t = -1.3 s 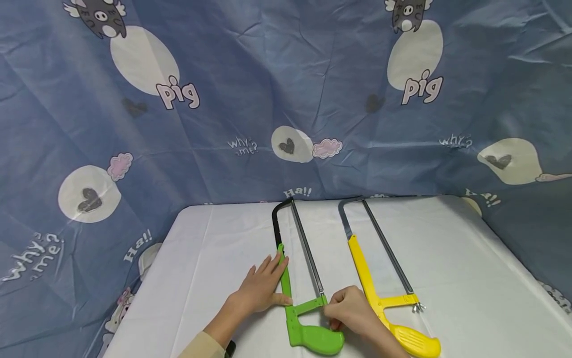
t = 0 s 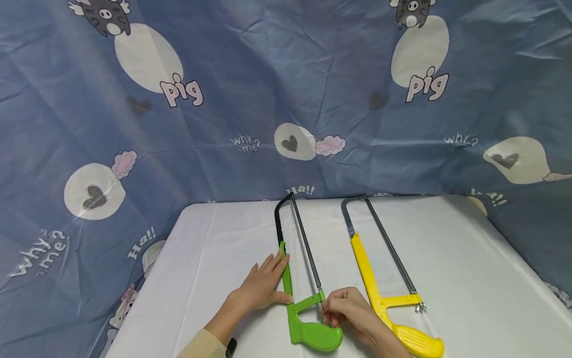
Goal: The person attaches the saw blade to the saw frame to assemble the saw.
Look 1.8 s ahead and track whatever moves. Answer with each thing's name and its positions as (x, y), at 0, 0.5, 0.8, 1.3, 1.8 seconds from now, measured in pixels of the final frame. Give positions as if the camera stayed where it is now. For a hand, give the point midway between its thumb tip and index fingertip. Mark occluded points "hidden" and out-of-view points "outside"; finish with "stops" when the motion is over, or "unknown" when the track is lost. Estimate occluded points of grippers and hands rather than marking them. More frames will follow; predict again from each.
right hand: (315, 311) (319, 312) (321, 313) (325, 316) (332, 290)

